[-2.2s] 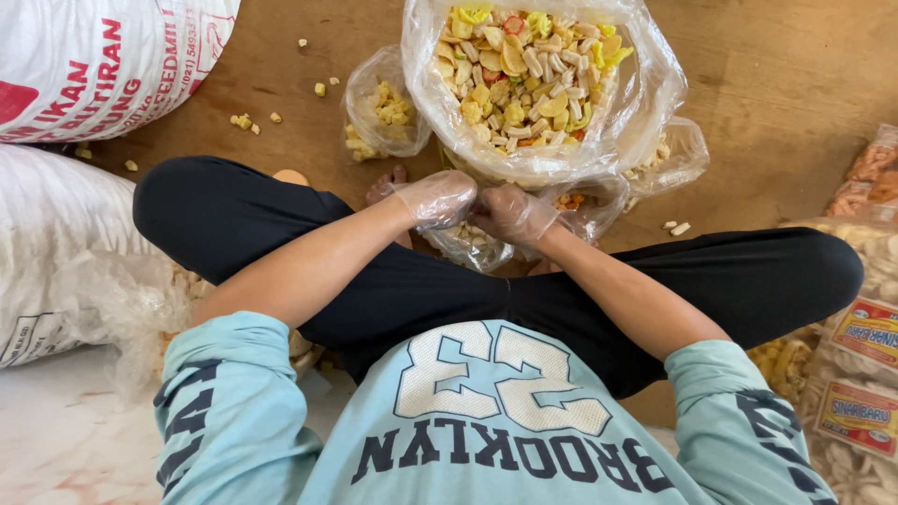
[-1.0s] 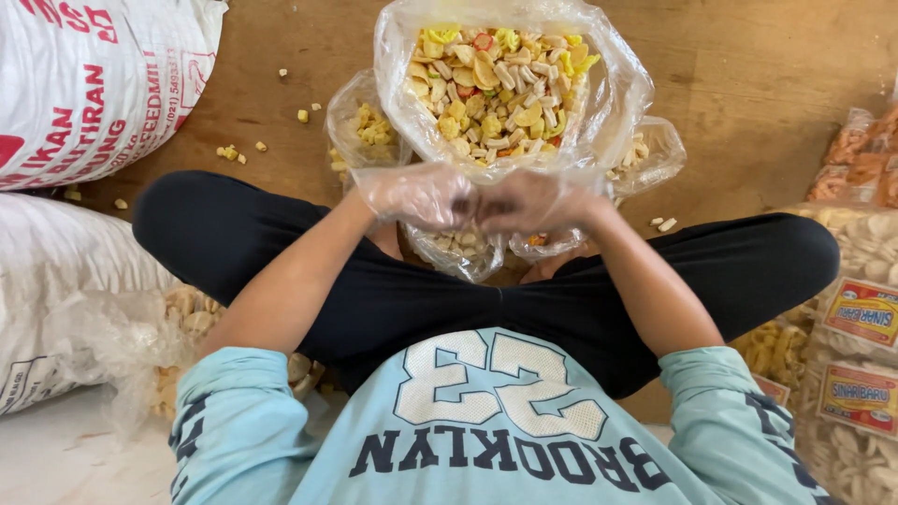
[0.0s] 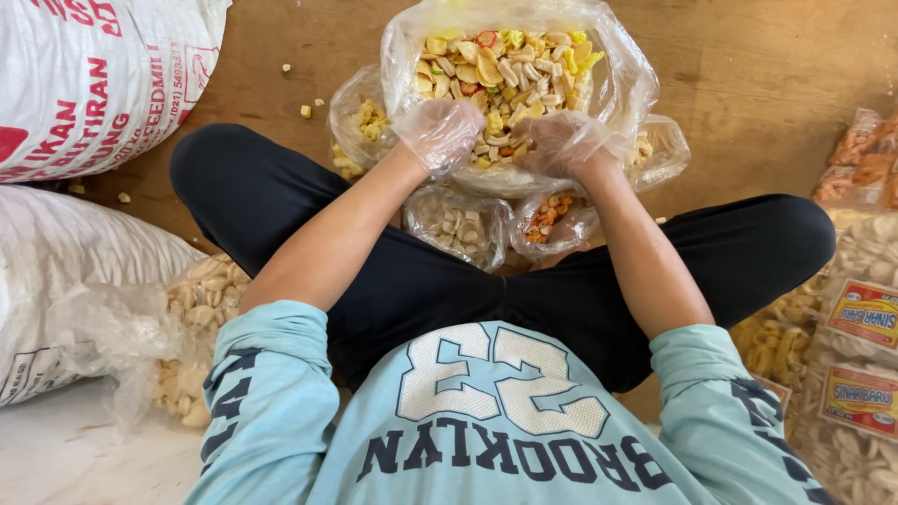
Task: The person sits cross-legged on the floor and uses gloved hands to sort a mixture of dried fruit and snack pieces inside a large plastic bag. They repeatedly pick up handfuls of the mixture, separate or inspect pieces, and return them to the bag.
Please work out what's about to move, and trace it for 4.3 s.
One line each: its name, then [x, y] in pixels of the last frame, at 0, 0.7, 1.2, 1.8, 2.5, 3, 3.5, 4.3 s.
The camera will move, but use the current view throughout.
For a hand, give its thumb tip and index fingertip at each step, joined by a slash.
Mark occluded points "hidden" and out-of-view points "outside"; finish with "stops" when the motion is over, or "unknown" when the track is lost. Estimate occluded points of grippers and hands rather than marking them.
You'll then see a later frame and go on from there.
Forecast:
left hand: [478, 112]/[474, 122] [439, 79]/[444, 79] [442, 125]/[437, 121] [482, 142]/[483, 140] [490, 136]/[489, 136] [492, 89]/[495, 94] [480, 56]/[481, 71] [421, 97]/[432, 93]
right hand: [518, 162]/[519, 137] [516, 111]/[507, 114] [492, 171]/[477, 141] [539, 145]/[541, 133] [508, 111]/[527, 119] [538, 87]/[493, 106] [620, 55]/[564, 49] [546, 96]/[560, 122]

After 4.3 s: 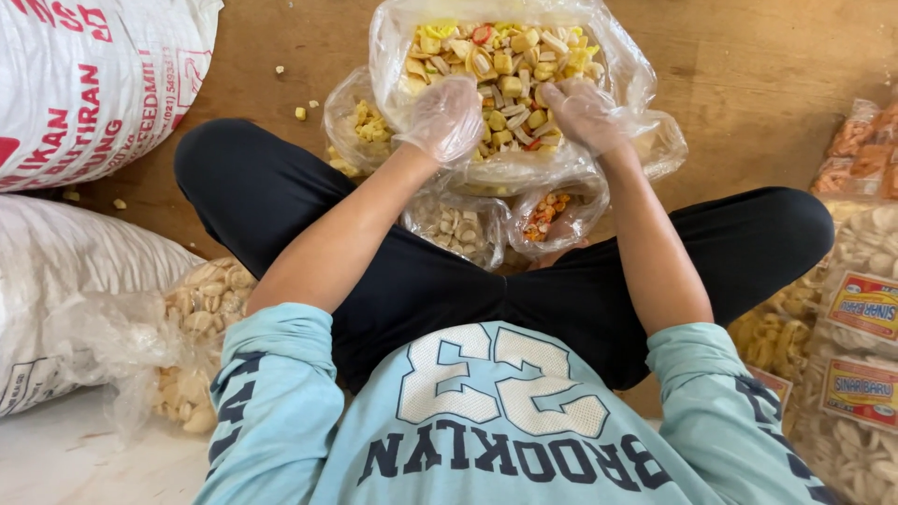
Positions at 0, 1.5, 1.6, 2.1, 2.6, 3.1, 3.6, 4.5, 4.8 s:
left hand: [418, 90]/[429, 86] [491, 105]/[493, 113] [489, 100]/[490, 106] [485, 65]/[485, 77] [477, 156]/[480, 147] [484, 172]/[475, 175] [483, 140]/[474, 154] [457, 126]/[468, 134] [482, 166]/[465, 175]
right hand: [544, 88]/[559, 114] [553, 85]/[522, 113] [553, 82]/[503, 101] [566, 68]/[525, 75] [536, 102]/[580, 31] [513, 163]/[516, 157] [491, 174]/[492, 157] [506, 126]/[509, 136] [497, 169]/[504, 170]

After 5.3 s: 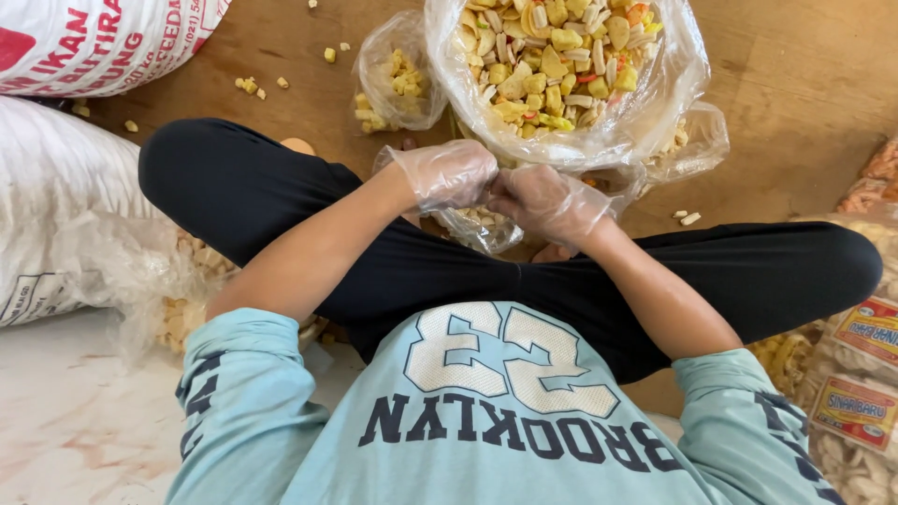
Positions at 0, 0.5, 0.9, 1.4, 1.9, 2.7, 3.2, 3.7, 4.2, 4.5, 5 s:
handful of yellow snack pieces: hidden hidden hidden hidden hidden [572, 35] outside outside hidden hidden hidden
left hand: [486, 199]/[470, 198] [476, 200]/[469, 195] [474, 206]/[467, 197] [510, 196]/[517, 198] [539, 83]/[549, 86] [539, 62]/[548, 57] [503, 2]/outside outside [356, 3]/[362, 9] outside/[364, 7] outside
right hand: [487, 206]/[497, 200] [478, 208]/[489, 204] [477, 212]/[485, 203] [523, 195]/[528, 196] [586, 34]/[574, 29] [573, 49]/[576, 39] [516, 2]/[509, 1] outside [381, 10]/[386, 19] [385, 14]/[391, 19] outside

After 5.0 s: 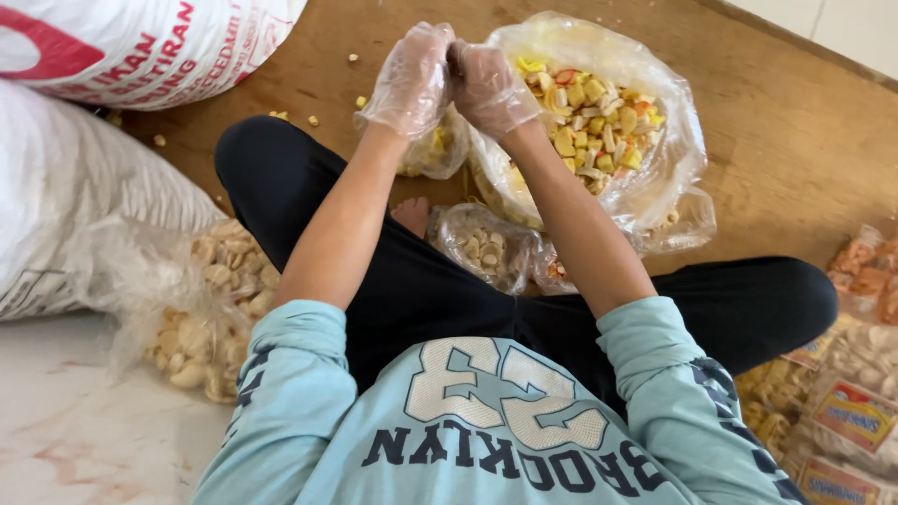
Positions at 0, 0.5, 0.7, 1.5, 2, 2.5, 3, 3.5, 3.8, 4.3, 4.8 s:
large clear plastic bag of mixed snacks: [589, 123] [589, 123] [594, 145] [586, 151] [597, 163] [605, 158] [590, 162] [589, 155] [590, 145] [595, 143] [580, 151]
left hand: [447, 59]/[442, 59] [579, 87]/[581, 83] [594, 80]/[604, 70] [556, 82]/[552, 76] unknown
right hand: [453, 63]/[448, 74] [609, 106]/[603, 110] [666, 121]/[661, 110] [691, 118]/[677, 133] [703, 98]/[711, 121] [655, 131]/[708, 71] [693, 106]/[680, 123] [701, 110]/[723, 109] [658, 143]/[705, 187] [628, 203]/[644, 210] [662, 219]/[642, 208]

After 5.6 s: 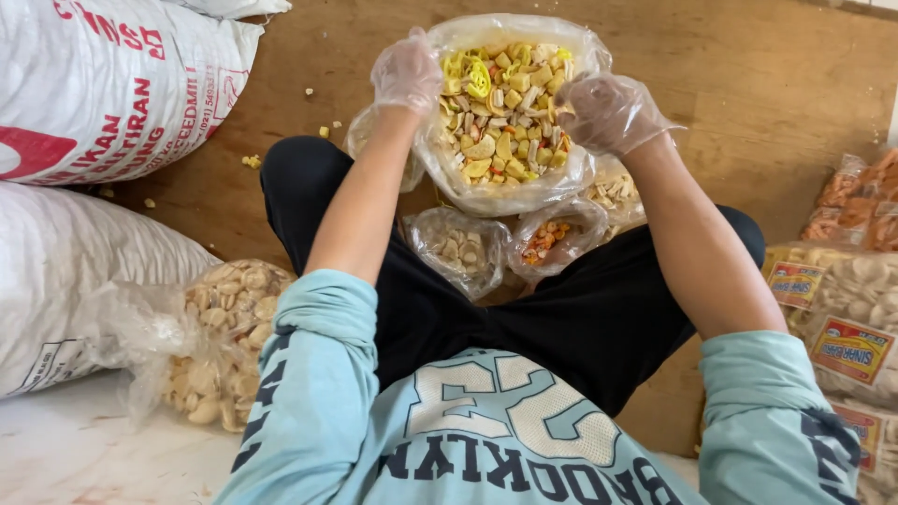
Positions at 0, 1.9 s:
left hand: [423, 57]/[422, 56] [521, 120]/[518, 132]
right hand: [560, 114]/[556, 108] [570, 86]/[564, 98]

